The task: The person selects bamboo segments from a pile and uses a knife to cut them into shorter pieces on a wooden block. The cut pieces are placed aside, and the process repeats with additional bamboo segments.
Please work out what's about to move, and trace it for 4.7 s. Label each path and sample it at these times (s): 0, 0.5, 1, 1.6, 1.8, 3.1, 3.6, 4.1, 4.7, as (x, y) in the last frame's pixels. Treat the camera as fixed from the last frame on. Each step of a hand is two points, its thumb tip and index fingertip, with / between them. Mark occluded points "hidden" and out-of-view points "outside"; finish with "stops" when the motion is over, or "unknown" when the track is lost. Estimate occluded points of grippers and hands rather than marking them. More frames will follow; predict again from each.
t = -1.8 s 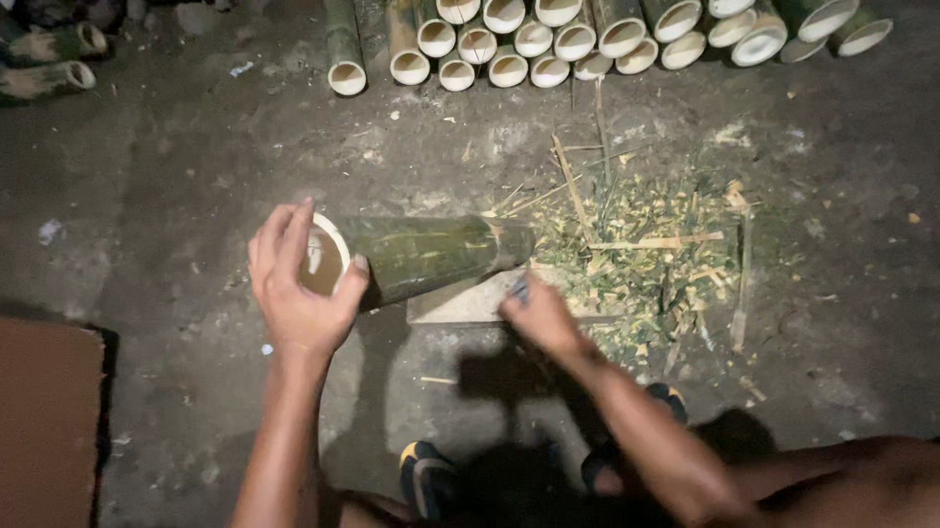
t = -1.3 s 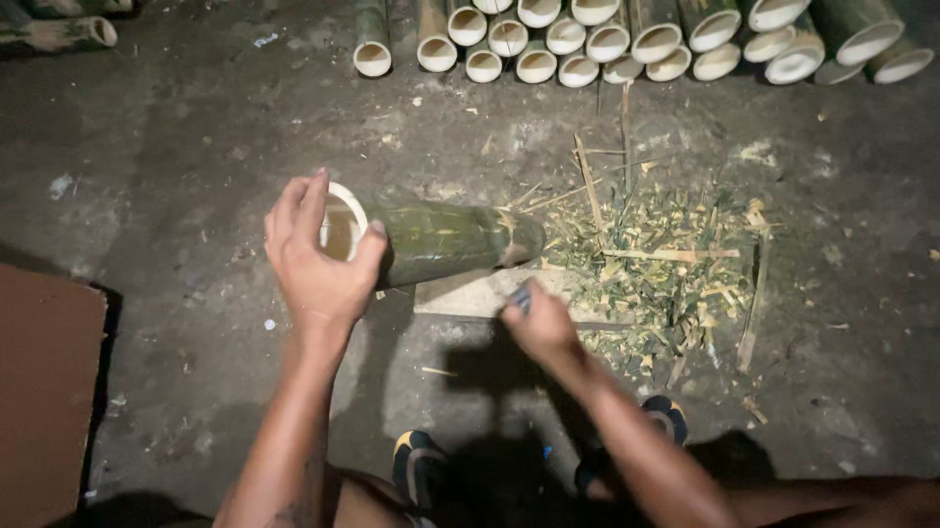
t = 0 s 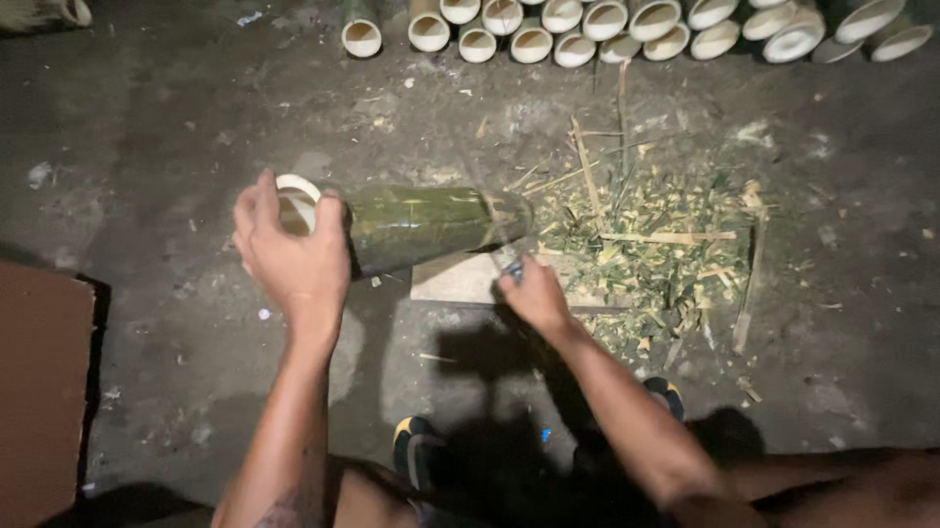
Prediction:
green bamboo segment with shaved node: (411, 224) (416, 223) (445, 223) (472, 227) (466, 233) (466, 225) (462, 230) (453, 215) (446, 222)
long knife with dark handle: (493, 223) (506, 253) (560, 263) (467, 237) (532, 222) (528, 214) (560, 245) (544, 229) (492, 252)
left hand: (330, 202)/(268, 177) (332, 202)/(269, 175) (397, 239)/(322, 147) (430, 247)/(385, 159) (417, 250)/(374, 165) (412, 232)/(365, 158) (406, 235)/(356, 164) (399, 214)/(337, 148) (382, 206)/(315, 160)
right hand: (503, 280)/(517, 263) (519, 285)/(527, 277) (559, 318)/(570, 322) (516, 308)/(529, 298) (535, 279)/(547, 274) (527, 279)/(539, 274) (553, 285)/(567, 285) (537, 284)/(552, 280) (525, 302)/(534, 293)

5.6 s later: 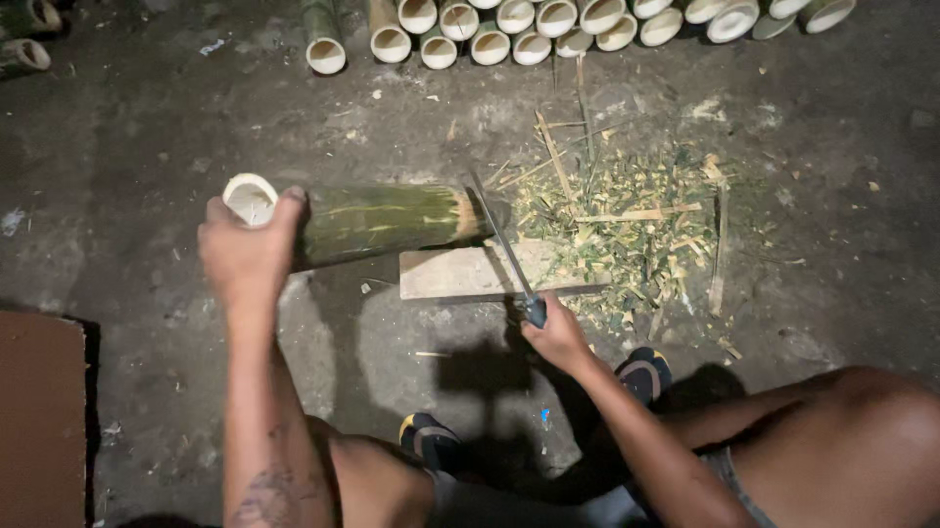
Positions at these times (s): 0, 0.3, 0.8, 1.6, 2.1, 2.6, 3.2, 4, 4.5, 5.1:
green bamboo segment with shaved node: (379, 220) (411, 218) (436, 219) (434, 214) (427, 212) (420, 214) (412, 216) (402, 215) (443, 230) (454, 226)
long knife with dark handle: (508, 252) (527, 257) (510, 253) (474, 265) (450, 245) (464, 267) (520, 258) (505, 247) (521, 255) (468, 244)
left hand: (298, 197)/(243, 205) (370, 263)/(296, 153) (386, 258)/(342, 177) (383, 242)/(337, 165) (376, 234)/(324, 163) (369, 230)/(310, 163) (352, 229)/(290, 170) (329, 208)/(234, 189) (387, 230)/(331, 175) (404, 241)/(357, 179)
right hand: (528, 325)/(539, 305) (537, 321)/(552, 310) (503, 268)/(510, 250) (496, 314)/(493, 294) (489, 311)/(491, 292) (490, 325)/(493, 308) (517, 289)/(520, 275) (531, 315)/(536, 304) (527, 308)/(540, 283) (509, 309)/(513, 288)

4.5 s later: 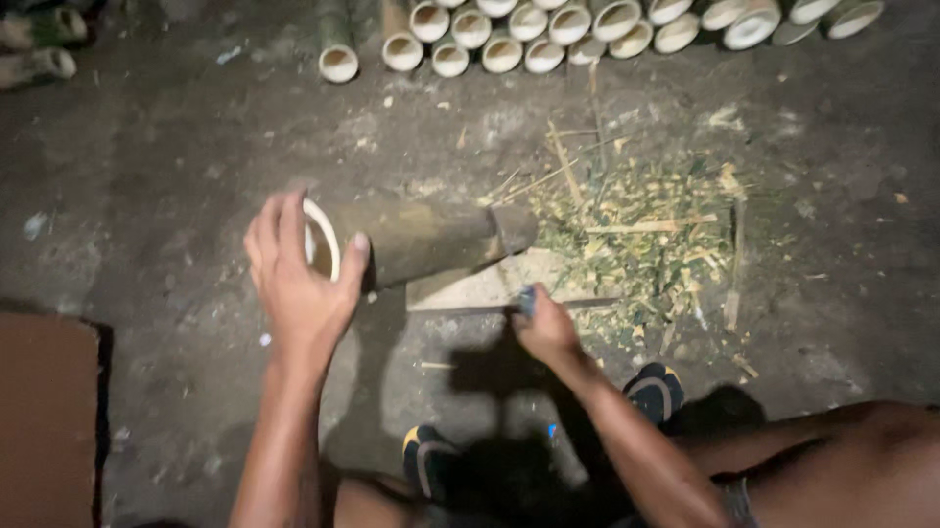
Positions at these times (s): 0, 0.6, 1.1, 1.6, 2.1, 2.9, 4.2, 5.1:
long knife with dark handle: (510, 260) (453, 251) (510, 271) (524, 264) (493, 226) (504, 232) (498, 246) (482, 291)
left hand: (361, 240)/(301, 187) (377, 252)/(326, 190) (366, 252)/(315, 195) (372, 256)/(329, 197) (368, 257)/(327, 196) (364, 261)/(330, 201) (329, 245)/(283, 207) (331, 234)/(277, 204)
right hand: (517, 313)/(530, 288) (497, 315)/(501, 294) (519, 296)/(519, 277) (520, 294)/(519, 275) (517, 294)/(521, 277) (530, 290)/(538, 276) (504, 294)/(505, 274) (506, 320)/(501, 301)

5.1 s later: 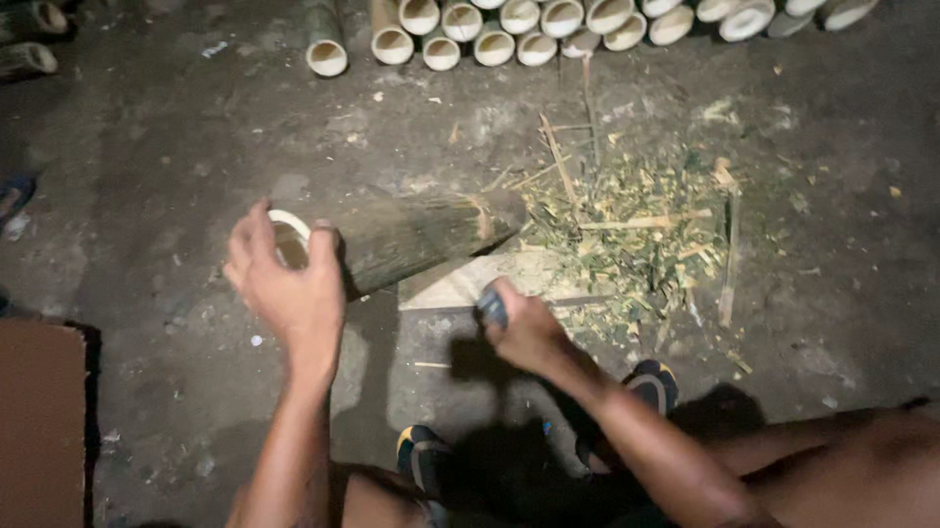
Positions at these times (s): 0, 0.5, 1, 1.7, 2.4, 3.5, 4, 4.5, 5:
green bamboo segment with shaved node: (404, 236) (404, 240) (399, 238) (480, 256) (648, 306) (567, 292) (566, 286) (578, 266) (580, 224)
long knife with dark handle: (477, 290) (485, 287) (513, 228) (612, 244) (660, 277) stops
left hand: (322, 234)/(266, 204) (321, 236)/(268, 207) (308, 240)/(259, 215) (476, 307)/(400, 201) (678, 329)/(682, 262) (527, 253)/(576, 262) (519, 239)/(575, 241) (521, 223)/(575, 222) (525, 199)/(574, 197)
right hand: (502, 320)/(496, 300) (493, 303)/(494, 279) (519, 300)/(524, 280) (599, 316)/(619, 305) (647, 274)/(605, 268) (671, 321)/(671, 303) (554, 370)/(551, 359) (555, 338)/(556, 344) (586, 357)/(577, 347)

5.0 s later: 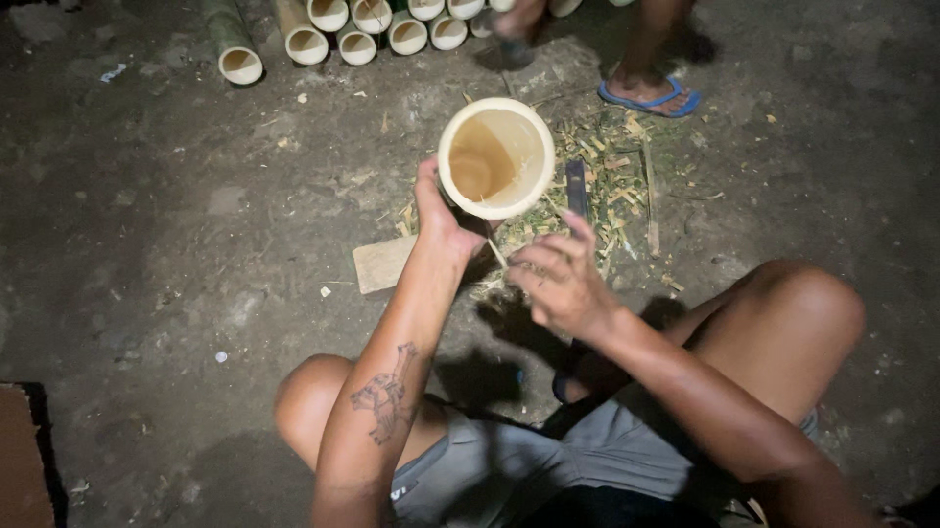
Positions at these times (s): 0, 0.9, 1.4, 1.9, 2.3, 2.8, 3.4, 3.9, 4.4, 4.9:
green bamboo segment with shaved node: (492, 166) (462, 160) (501, 91) outside outside outside outside outside outside hidden
dusty gray-green bamboo segment: (463, 4) (463, 4) (463, 4) (463, 4) (463, 4) (463, 4) (463, 4) (463, 4) outside outside
left hand: (437, 154)/(481, 145) (396, 140)/(447, 137) (531, 101)/(489, 105) outside outside (581, 17)/(580, 0) (574, 31)/(572, 21) (515, 24)/(511, 15) (455, 71)/(450, 68) (489, 70)/(501, 53)
right hand: (526, 285)/(516, 276) (485, 72)/(463, 106) (627, 134)/(622, 112) (654, 55)/(647, 35) outside outside outside (524, 41)/(521, 41) (494, 28)/(487, 26) (518, 55)/(517, 61)

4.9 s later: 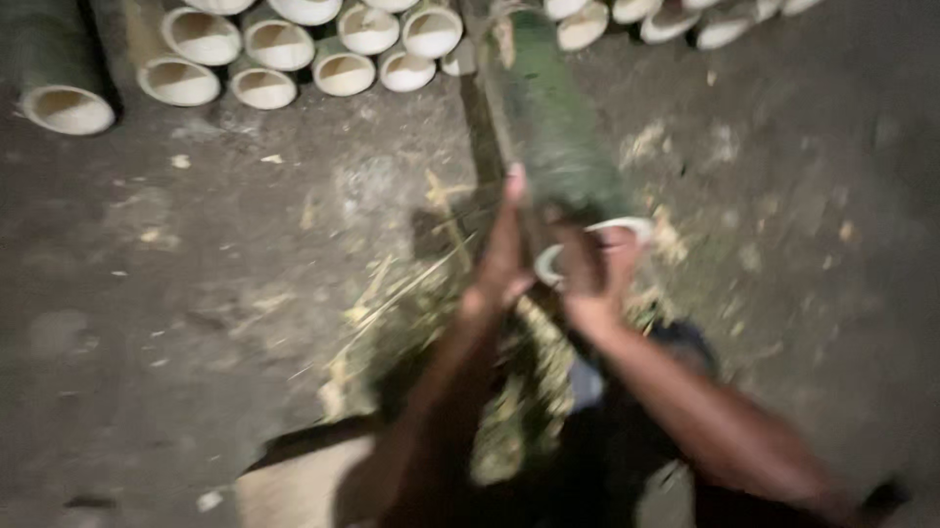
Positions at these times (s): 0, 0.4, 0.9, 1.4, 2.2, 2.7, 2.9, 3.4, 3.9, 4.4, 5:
long knife with dark handle: (574, 486) (574, 486) (574, 486) (563, 368) (470, 389) (353, 485) (337, 483) (380, 486) (364, 406) (366, 388) (362, 481)
dusty gray-green bamboo segment: (558, 139) (561, 348) outside outside outside outside outside outside outside stops
left hand: (510, 227)/(531, 180) (538, 332)/(613, 346) outside/(406, 489) outside outside outside outside outside outside outside outside
right hand: (560, 219)/(557, 222) (590, 427)/(603, 447) outside (545, 442)/(579, 426) (467, 491)/(480, 469) outside outside outside/(385, 508) outside/(401, 494) (414, 513)/(427, 476) outside/(395, 516)

